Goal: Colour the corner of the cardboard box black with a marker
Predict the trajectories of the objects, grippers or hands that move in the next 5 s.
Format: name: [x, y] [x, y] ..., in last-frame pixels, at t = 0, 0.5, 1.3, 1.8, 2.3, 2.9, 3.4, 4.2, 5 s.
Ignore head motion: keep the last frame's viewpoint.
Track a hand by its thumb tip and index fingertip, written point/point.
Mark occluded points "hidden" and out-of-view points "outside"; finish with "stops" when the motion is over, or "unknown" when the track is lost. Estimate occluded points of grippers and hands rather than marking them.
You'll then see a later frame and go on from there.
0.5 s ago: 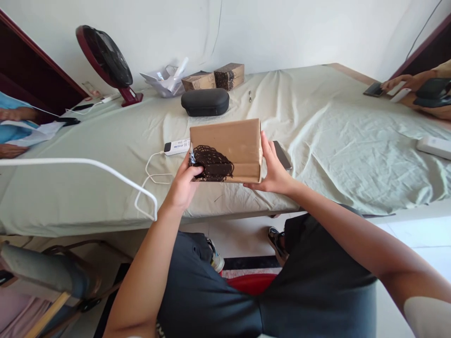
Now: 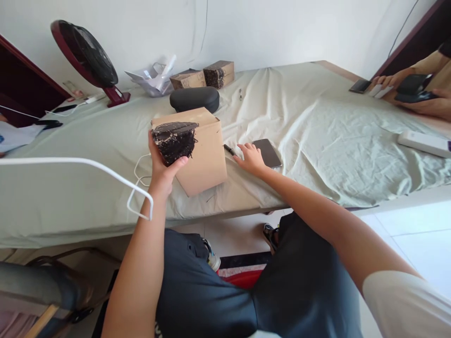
cardboard box with blackened corner: [207, 150] [202, 149] [234, 167] [239, 172] [235, 166] [234, 161] [224, 161] [231, 161] [232, 163]
black marker pen: [230, 150] [241, 150] [291, 159] [286, 179] [292, 171] [291, 173] [271, 200] [275, 196] [283, 191]
right hand: [234, 157]/[237, 146] [244, 154]/[244, 155] [280, 154]/[268, 149] [259, 174]/[260, 171] [272, 168]/[272, 166] [272, 169]/[270, 169] [248, 187]/[252, 193] [250, 181]/[252, 184] [257, 176]/[263, 176]

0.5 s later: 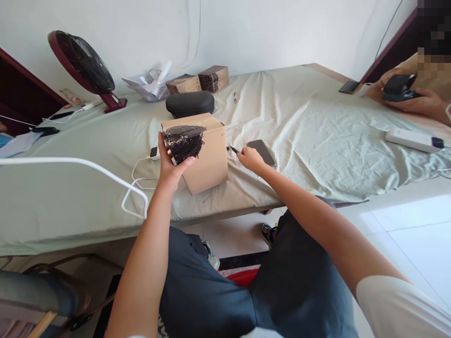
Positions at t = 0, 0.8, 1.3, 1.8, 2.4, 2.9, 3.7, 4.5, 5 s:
cardboard box with blackened corner: [197, 151] [228, 167] [232, 172] [228, 166] [227, 161] [218, 161] [224, 161] [225, 163] [226, 168]
black marker pen: [236, 151] [276, 157] [273, 176] [277, 168] [277, 170] [260, 195] [263, 191] [270, 186] [279, 172]
left hand: [195, 158]/[163, 130] [218, 194]/[194, 146] [225, 203]/[208, 149] [227, 202]/[200, 145] [222, 194]/[197, 142] [227, 188]/[200, 140] [231, 192]/[217, 151] [230, 194]/[218, 156] [225, 200]/[216, 165]
right hand: [239, 154]/[239, 156] [265, 152]/[256, 148] [248, 172]/[250, 169] [259, 165]/[259, 164] [260, 167]/[259, 167] [240, 184]/[243, 190] [241, 178]/[242, 181] [247, 174]/[251, 173] [248, 163]/[258, 162]

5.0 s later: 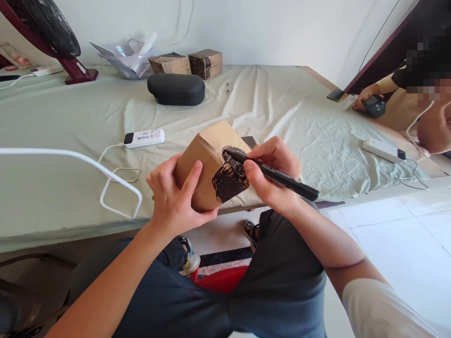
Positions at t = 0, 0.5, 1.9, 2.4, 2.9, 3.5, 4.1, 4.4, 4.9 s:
cardboard box with blackened corner: [213, 164] [213, 168] [189, 159] [185, 160] [175, 158] [171, 155] [172, 154] [172, 153] [156, 137]
black marker pen: [273, 175] [275, 169] [262, 161] [258, 140] [250, 137] [230, 143] [221, 147] [219, 150] hidden
left hand: [210, 200]/[201, 160] [206, 204]/[195, 170] [193, 201]/[150, 156] [187, 195]/[137, 149] [175, 187]/[125, 140] [173, 183]/[124, 138] [174, 184]/[128, 138] [174, 186]/[128, 139] [160, 175]/[136, 142]
right hand: [239, 162]/[251, 162] [241, 156]/[253, 162] [251, 156]/[250, 155] [250, 137]/[246, 130] [243, 150]/[241, 121] [232, 147]/[230, 143] [226, 152]/[224, 149] [220, 152]/[217, 146] [216, 144]/[210, 129]

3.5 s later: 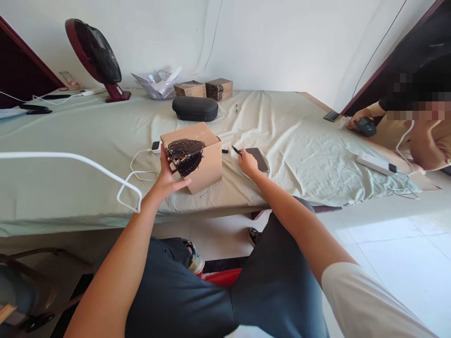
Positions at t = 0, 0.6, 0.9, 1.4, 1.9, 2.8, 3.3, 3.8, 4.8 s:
cardboard box with blackened corner: [193, 158] [194, 157] [194, 156] [185, 143] [206, 154] [223, 156] [214, 163] [216, 156] [220, 143]
black marker pen: [238, 152] [231, 156] [229, 158] hidden hidden hidden hidden hidden hidden
left hand: [192, 181]/[160, 143] [193, 182]/[163, 143] [193, 183]/[163, 144] [186, 172]/[168, 146] [194, 183]/[187, 167] [192, 186]/[161, 138] unknown
right hand: [240, 156]/[238, 152] [235, 160]/[233, 157] [229, 159]/[227, 155] [230, 150]/[224, 139] [235, 181]/[249, 125] [236, 179]/[251, 123] [237, 189]/[239, 128] [237, 182]/[235, 131] [248, 161]/[255, 123]

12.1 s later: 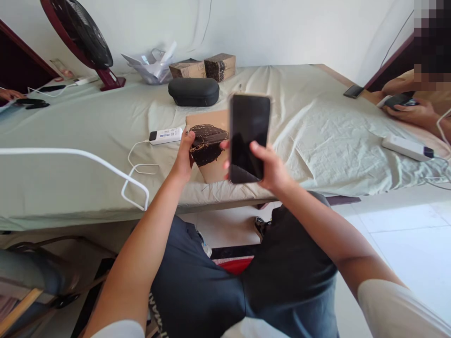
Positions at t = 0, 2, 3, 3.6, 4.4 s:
cardboard box with blackened corner: hidden [220, 131] [223, 120] [222, 141] [217, 122]
black smartphone: [249, 138] hidden hidden hidden [275, 146]
right hand: [252, 132]/[231, 139] [253, 170]/[263, 109] [255, 161]/[280, 99] [245, 174]/[253, 114] [248, 161]/[249, 121]

